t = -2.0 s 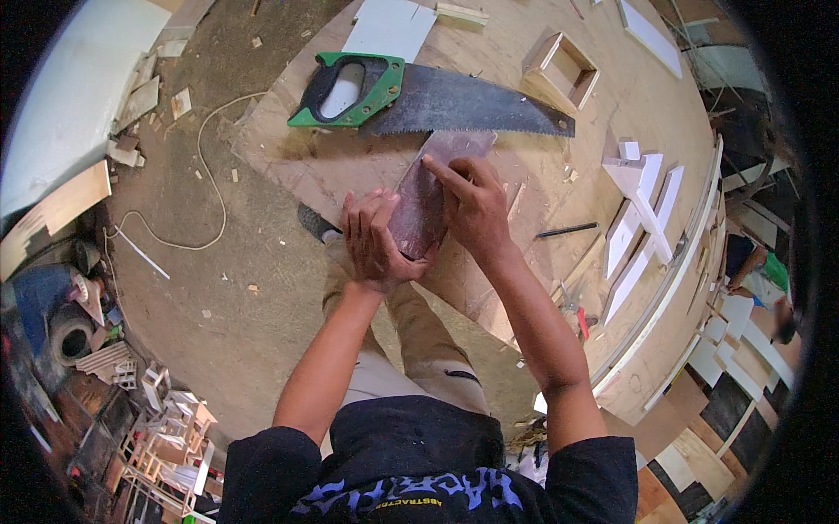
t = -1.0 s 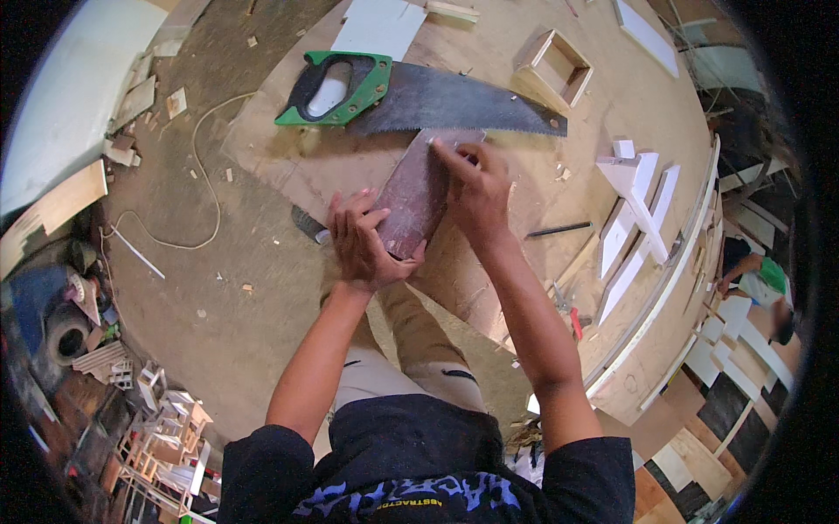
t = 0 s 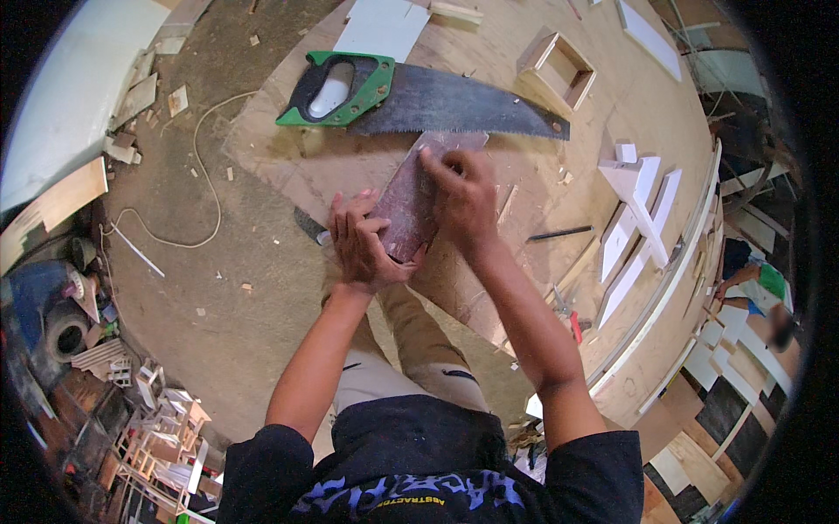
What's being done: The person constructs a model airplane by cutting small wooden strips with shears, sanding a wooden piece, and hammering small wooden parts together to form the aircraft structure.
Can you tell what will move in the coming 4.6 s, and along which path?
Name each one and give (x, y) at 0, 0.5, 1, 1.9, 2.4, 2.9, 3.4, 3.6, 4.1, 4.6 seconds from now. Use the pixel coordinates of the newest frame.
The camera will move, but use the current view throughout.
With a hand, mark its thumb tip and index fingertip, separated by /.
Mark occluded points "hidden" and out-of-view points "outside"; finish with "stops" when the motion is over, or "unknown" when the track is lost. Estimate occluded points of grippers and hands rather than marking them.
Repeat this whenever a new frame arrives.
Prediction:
thin pale wooden strip: (433, 160) hidden hidden hidden hidden (393, 201) (446, 157) (453, 173) (423, 167) (417, 162)
right hand: (437, 185)/(417, 158) (420, 202)/(401, 182) (419, 194)/(407, 171) (437, 185)/(421, 160) (434, 187)/(419, 166) (417, 215)/(394, 192) (451, 168)/(452, 148) (459, 173)/(455, 159) (437, 186)/(433, 163) (442, 185)/(429, 166)

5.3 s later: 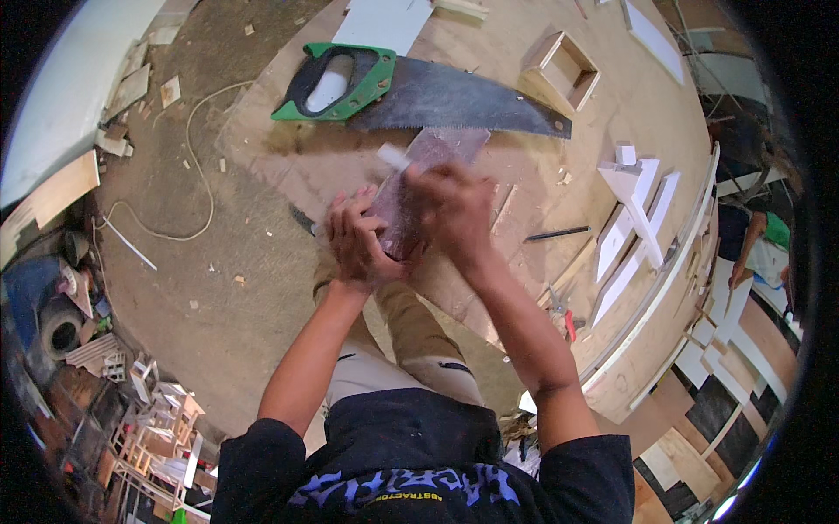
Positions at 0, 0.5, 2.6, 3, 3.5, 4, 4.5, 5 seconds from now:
thin pale wooden strip: (400, 162) (413, 157) (428, 176) (429, 173) (428, 174) (431, 162) (450, 154) (437, 161)
left hand: (419, 235)/(382, 217) (417, 233)/(382, 218) (398, 266)/(378, 208) (377, 257)/(386, 198) stops
right hand: (424, 196)/(411, 174) (437, 196)/(417, 174) (422, 201)/(436, 169) (410, 204)/(430, 169) (415, 212)/(430, 163) (412, 196)/(434, 156) (431, 177)/(442, 150) (456, 169)/(452, 158)

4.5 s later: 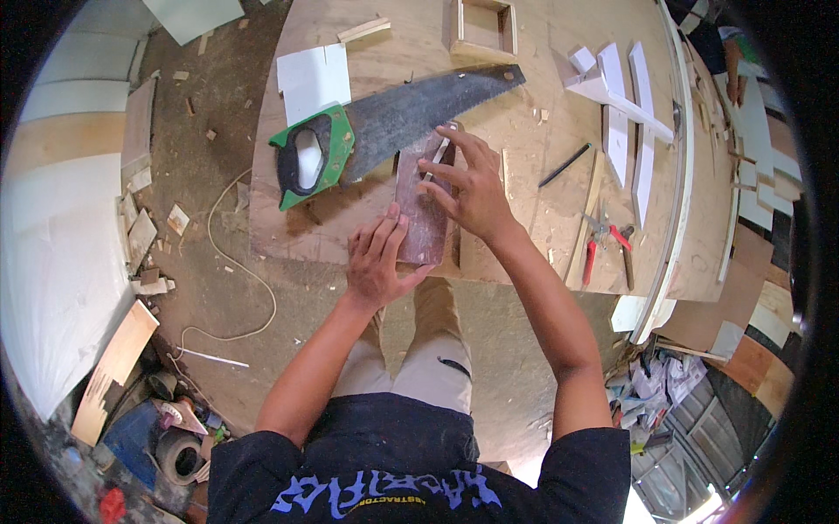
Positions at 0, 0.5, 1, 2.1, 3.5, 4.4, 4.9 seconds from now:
thin pale wooden strip: (435, 159) (429, 169) (429, 154) (413, 202) (433, 162) (530, 314) (560, 299)
left hand: (427, 264)/(406, 219) (429, 264)/(407, 219) (430, 265)/(406, 219) (430, 265)/(407, 220) (429, 260)/(408, 217) (492, 342)/(502, 303) (537, 322)/(533, 305)
right hand: (431, 185)/(427, 159) (448, 166)/(440, 160) (440, 170)/(439, 162) (431, 202)/(430, 195) (440, 180)/(441, 171) (539, 329)/(556, 261) (577, 305)/(583, 270)

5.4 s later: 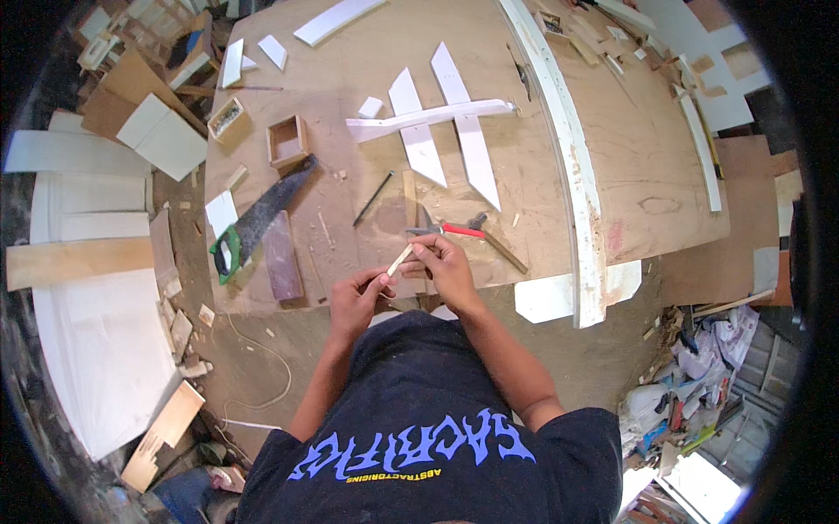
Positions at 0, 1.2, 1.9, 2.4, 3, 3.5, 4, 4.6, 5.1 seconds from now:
thin pale wooden strip: (400, 259) (389, 234) (399, 252) (409, 260) (429, 260) (437, 240) (441, 254) stops
red-handled shears: (434, 228) (458, 254) (420, 285) (426, 289) (442, 288) (448, 264) stops
left hand: (383, 276)/(388, 271) (366, 260)/(366, 245) (377, 273)/(377, 259) (388, 277)/(390, 265) (407, 272)/(410, 263) (431, 243)/(434, 242) (438, 252)/(440, 256) stops
right hand: (415, 247)/(411, 242) (458, 288)/(453, 256) (417, 318)/(422, 287) (421, 320)/(427, 295) (435, 317)/(439, 294) (441, 284)/(448, 278) (452, 288)/(461, 289) (453, 288)/(457, 293) (452, 283)/(451, 291)

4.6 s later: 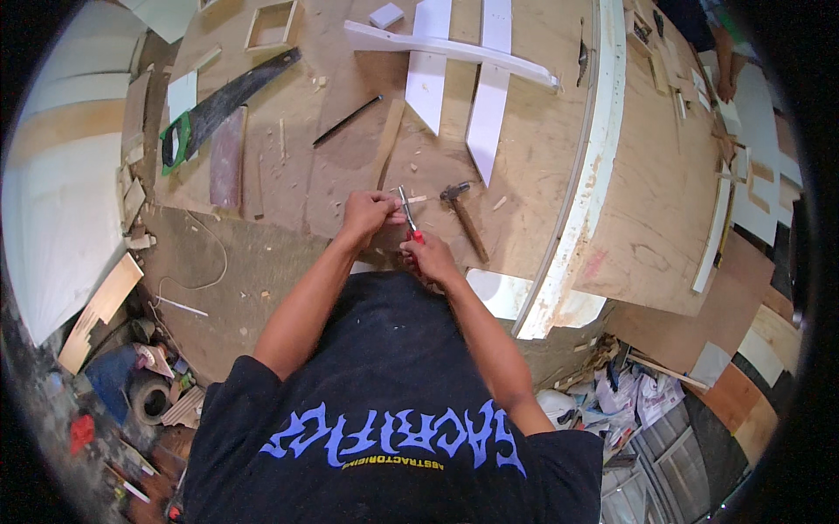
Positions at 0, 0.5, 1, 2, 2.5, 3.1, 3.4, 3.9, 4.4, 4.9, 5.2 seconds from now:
thin pale wooden strip: (399, 202) (397, 201) (397, 205) (327, 199) (312, 191) (289, 212) (282, 219) (328, 228) (401, 257) (345, 246) (309, 208)
short cut piece of wooden strip: hidden hidden (437, 182) (428, 176) (424, 173) (308, 217) (309, 222) (345, 231) (413, 254) (360, 243) (329, 210)
red-handled shears: (412, 224) (410, 220) (425, 205) (359, 198) (360, 183) stops
left hand: (397, 201)/(399, 204) (397, 199)/(399, 200) (397, 199)/(399, 201) (327, 200)/(336, 192) (316, 191)/(328, 184) (304, 217)/(318, 206) (301, 219)/(313, 209) (333, 225)/(337, 212) (391, 246)/(390, 241) (344, 242)/(338, 235) (306, 207)/(301, 203)
right hand: (403, 243)/(406, 248) (405, 238)/(401, 244) (413, 223)/(411, 229) (362, 194)/(397, 167) (415, 176)/(426, 170) (311, 218)/(319, 202) (321, 222)/(327, 205) (358, 235)/(370, 211) (412, 258)/(415, 240) (356, 248)/(365, 232) (333, 216)/(344, 201)

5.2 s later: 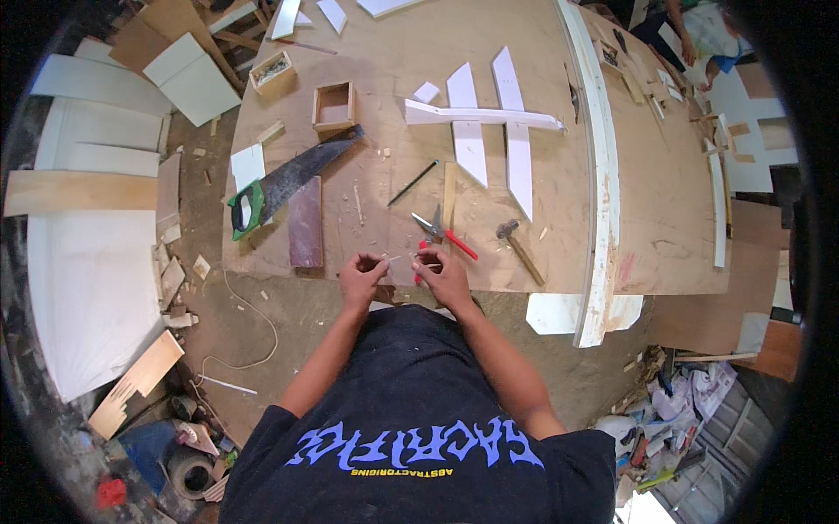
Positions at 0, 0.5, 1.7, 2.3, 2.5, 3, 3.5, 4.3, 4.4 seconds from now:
thin pale wooden strip: (395, 258) (383, 236) (382, 227) stops
short cut piece of wooden strip: (414, 257) (386, 237) (381, 227) stops
small wooden-handled hammer: (519, 250) (519, 250) (522, 249) (460, 244) (400, 224) (404, 213) hidden hidden hidden
left hand: (385, 262)/(379, 259) (385, 238)/(382, 232) (390, 246)/(385, 239) (368, 271)/(367, 269) (358, 238)/(356, 236) unknown
right hand: (413, 265)/(418, 253) (395, 236)/(398, 233) (493, 251)/(504, 234) (450, 237)/(453, 226) (393, 226)/(395, 214) (408, 200)/(411, 192) (379, 174)/(378, 166) (282, 78)/(281, 73) (281, 78)/(280, 73)

